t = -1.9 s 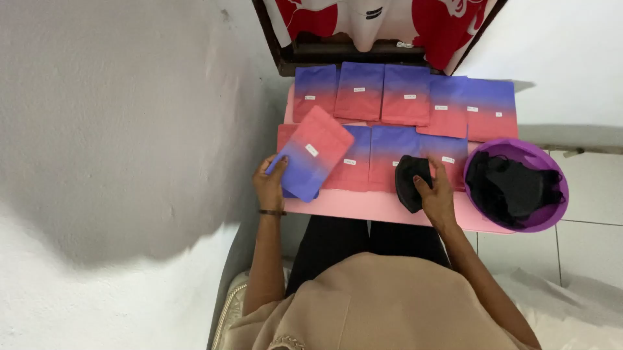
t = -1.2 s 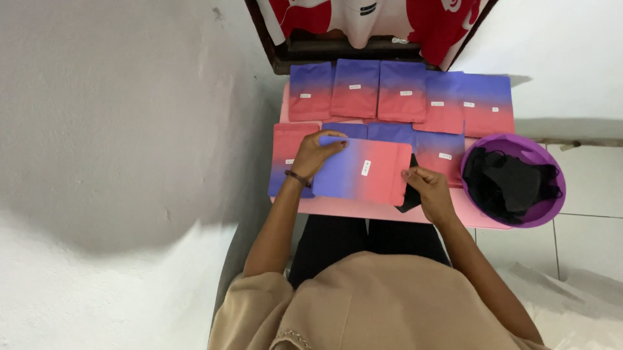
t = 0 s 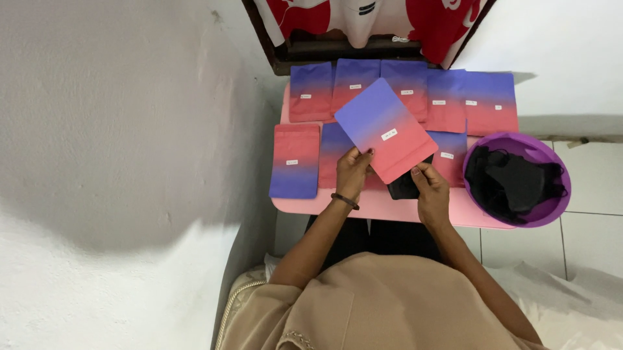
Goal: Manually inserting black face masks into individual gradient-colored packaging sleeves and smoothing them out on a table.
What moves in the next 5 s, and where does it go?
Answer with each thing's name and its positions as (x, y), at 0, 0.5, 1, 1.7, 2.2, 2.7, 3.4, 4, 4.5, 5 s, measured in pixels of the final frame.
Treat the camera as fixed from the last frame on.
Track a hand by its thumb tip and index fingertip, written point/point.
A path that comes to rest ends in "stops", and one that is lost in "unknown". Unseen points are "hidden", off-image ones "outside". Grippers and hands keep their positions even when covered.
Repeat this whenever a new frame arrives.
blue-to-pink gradient packaging sleeve: (386, 130) (385, 132) (386, 134) (392, 132) (395, 131) (388, 143) (394, 150) stops
folded black face mask: (407, 183) (407, 181) (407, 182) (406, 187) (406, 187) (400, 191) (397, 194) stops
left hand: (374, 152)/(376, 149) (383, 160)/(375, 146) (384, 162)/(376, 146) (387, 165)/(381, 147) (379, 167)/(352, 142) (395, 181)/(389, 161) (390, 182)/(387, 163) (389, 181)/(388, 164) (382, 177)/(387, 162) (385, 178)/(392, 163)
right hand: (415, 168)/(410, 165) (412, 168)/(408, 163) (413, 166)/(408, 162) (409, 168)/(408, 165) (410, 168)/(409, 166) (399, 174)/(400, 173) (394, 175)/(395, 172) (394, 176)/(394, 172) (389, 176)/(391, 174) (390, 177)/(392, 181)

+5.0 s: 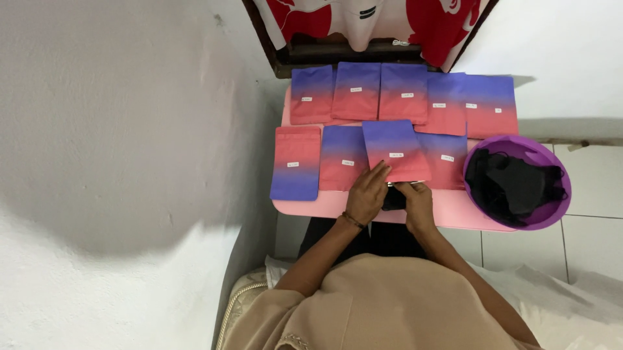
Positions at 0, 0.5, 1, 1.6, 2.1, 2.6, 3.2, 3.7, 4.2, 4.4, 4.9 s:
blue-to-pink gradient packaging sleeve: (395, 152) (397, 146) (396, 146) (395, 150) (395, 152) (386, 134) (369, 120) (380, 126) (378, 127) stops
left hand: (385, 181)/(392, 167) (386, 180)/(393, 166) (383, 181)/(392, 168) (380, 180)/(389, 167) (383, 181)/(372, 153) (371, 167)/(366, 143) (361, 154)/(351, 130) (371, 161)/(364, 135) (370, 162)/(363, 137) stops
right hand: (391, 180)/(393, 184) (393, 176)/(394, 175) (397, 175)/(401, 169) (398, 178)/(398, 176) (397, 178)/(397, 178) (391, 180)/(390, 177) (392, 191)/(391, 177) (391, 190)/(390, 178) (392, 191)/(390, 173) (394, 190)/(394, 172) (392, 195)/(390, 178)

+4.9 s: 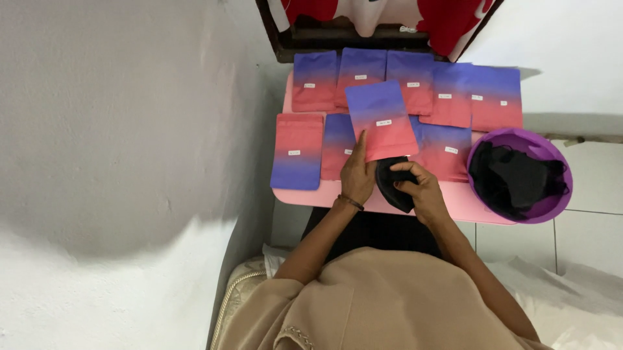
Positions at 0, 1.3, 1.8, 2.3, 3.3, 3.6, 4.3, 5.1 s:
right hand: (394, 186)/(393, 169) (397, 174)/(400, 149) (396, 175)/(397, 164) (399, 174)/(402, 157) (429, 157)/(397, 168) (402, 168)/(401, 163) (407, 169)/(424, 158) (415, 168)/(429, 155)

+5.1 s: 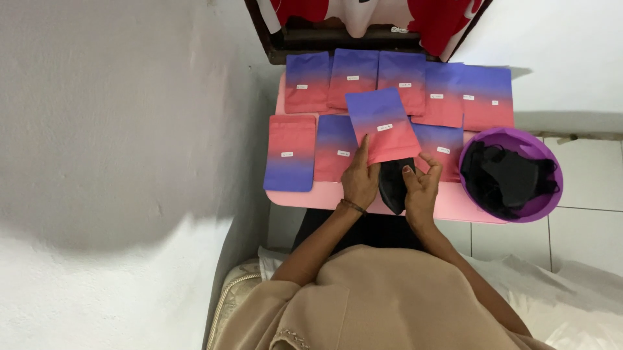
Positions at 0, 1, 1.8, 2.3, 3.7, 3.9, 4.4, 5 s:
folded black face mask: (394, 183) (397, 186) (392, 177) (393, 175) (387, 167) stops
right hand: (408, 169)/(422, 155) (407, 163)/(416, 148) (409, 174)/(410, 159) (398, 180)/(394, 186) (393, 190)/(390, 170) stops

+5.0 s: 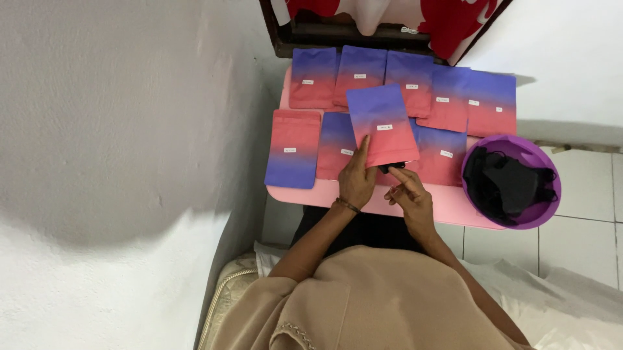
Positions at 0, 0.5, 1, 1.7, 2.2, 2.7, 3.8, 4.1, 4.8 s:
blue-to-pink gradient packaging sleeve: (382, 125) (379, 124) (384, 129) (389, 134) (393, 136) (395, 139) (398, 144) (394, 140) (398, 144)
left hand: (373, 161)/(368, 135) (373, 159)/(368, 134) (376, 163)/(372, 137) (377, 167)/(375, 141) (378, 170)/(378, 143) (381, 172)/(381, 146) (384, 177)/(385, 150) (380, 175)/(380, 148) (384, 178)/(385, 150)
right hand: (392, 189)/(392, 170) (390, 192)/(391, 169) (388, 192)/(390, 166) (382, 193)/(386, 168) (384, 194)/(389, 166) (384, 194)/(391, 172) (382, 200)/(388, 175) (385, 195)/(393, 168) (387, 193)/(393, 180)

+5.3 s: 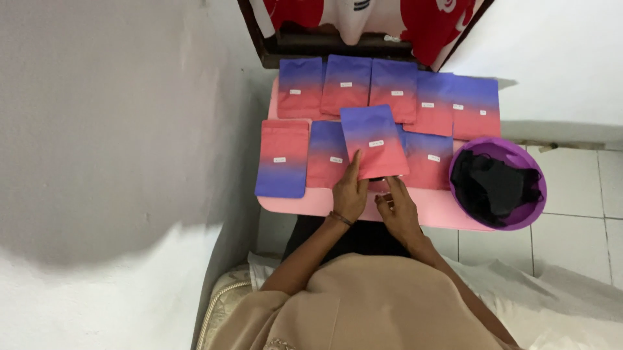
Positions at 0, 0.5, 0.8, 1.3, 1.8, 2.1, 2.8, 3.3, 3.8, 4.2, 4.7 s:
left hand: (363, 175)/(360, 150) (362, 173)/(356, 146) (365, 172)/(361, 146) (367, 175)/(364, 151) (372, 180)/(371, 154) (373, 181)/(372, 156) (369, 180)/(368, 155) (369, 178)/(367, 153) (368, 180)/(368, 153) (367, 175)/(364, 150) (366, 177)/(363, 152)
right hand: (380, 197)/(386, 169) (392, 194)/(398, 169) (387, 195)/(399, 165) (380, 196)/(387, 167) (379, 199)/(399, 169) (378, 201)/(386, 173) (376, 204)/(390, 165) (376, 203)/(388, 167) (375, 201)/(379, 172) (377, 202)/(381, 173) (370, 199)/(374, 172)

